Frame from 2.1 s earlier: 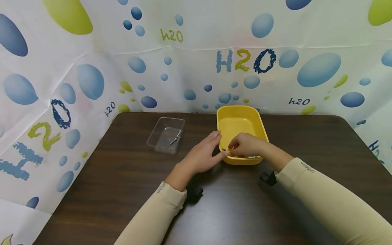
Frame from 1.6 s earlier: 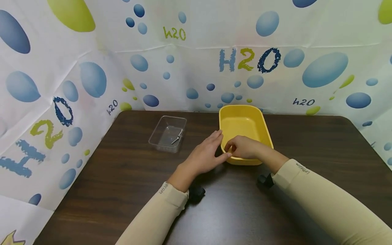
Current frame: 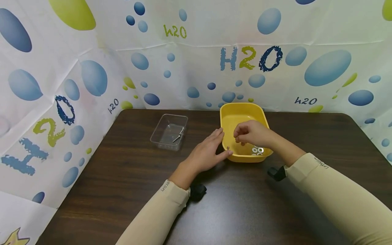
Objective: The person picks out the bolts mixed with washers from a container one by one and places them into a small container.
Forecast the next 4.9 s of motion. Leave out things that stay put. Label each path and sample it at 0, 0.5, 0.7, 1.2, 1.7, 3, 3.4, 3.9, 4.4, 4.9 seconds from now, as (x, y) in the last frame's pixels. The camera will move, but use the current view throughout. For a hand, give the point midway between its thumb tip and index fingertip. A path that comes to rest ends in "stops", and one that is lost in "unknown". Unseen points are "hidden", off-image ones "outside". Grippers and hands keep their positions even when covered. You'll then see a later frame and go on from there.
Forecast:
silver bolt: (236, 139) (233, 141) (233, 136) (220, 131) (197, 127) (167, 139) hidden hidden hidden hidden
right hand: (230, 137) (228, 141) (227, 139) (214, 133) (191, 129) (161, 139) (162, 140) stops

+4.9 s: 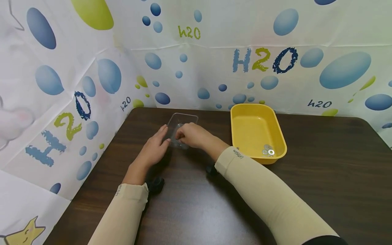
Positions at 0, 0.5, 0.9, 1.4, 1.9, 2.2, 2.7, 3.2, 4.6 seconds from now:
right hand: (173, 141) (176, 136) (197, 127) (227, 130) (237, 143) (235, 149) (233, 152) (233, 153) (232, 146)

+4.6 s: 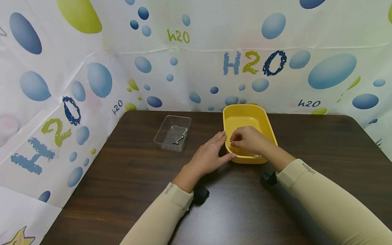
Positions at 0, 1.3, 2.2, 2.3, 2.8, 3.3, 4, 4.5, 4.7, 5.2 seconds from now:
silver bolt: (232, 142) (211, 132) (175, 136) (173, 138) (172, 142) (171, 145) (170, 145) (175, 145) stops
right hand: (226, 144) (205, 136) (170, 139) (168, 140) (166, 144) (166, 145) (165, 146) (167, 144) (172, 139) (208, 129)

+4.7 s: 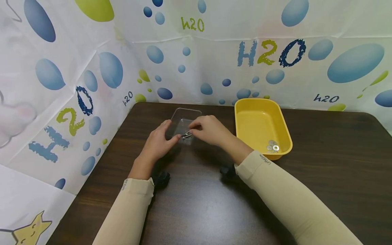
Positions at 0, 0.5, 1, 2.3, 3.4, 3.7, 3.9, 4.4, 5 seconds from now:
right hand: (185, 130) (222, 120) (243, 126) (240, 149) (238, 149) (238, 150) (238, 148) (237, 140) (237, 135)

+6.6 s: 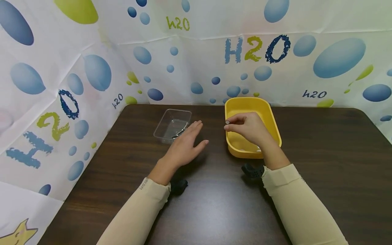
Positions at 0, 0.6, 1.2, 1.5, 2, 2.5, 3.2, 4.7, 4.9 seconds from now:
silver bolt: (227, 122) (208, 119) (183, 123) (176, 123) (174, 128) (174, 133) (175, 133) (169, 128) (169, 128)
left hand: (200, 132) (163, 126) (160, 127) unknown
right hand: (220, 125) (201, 120) (177, 124) (171, 124) (168, 129) (169, 133) (169, 133) (188, 125) (197, 122)

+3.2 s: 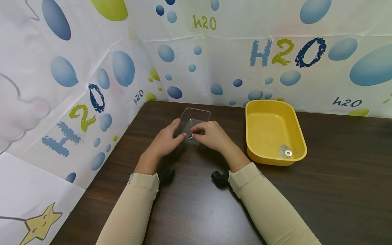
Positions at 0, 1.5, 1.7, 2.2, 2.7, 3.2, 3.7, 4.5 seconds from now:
right hand: (187, 133) (207, 127) (217, 125) (241, 127) (256, 151) (251, 153) (253, 154) (260, 156)

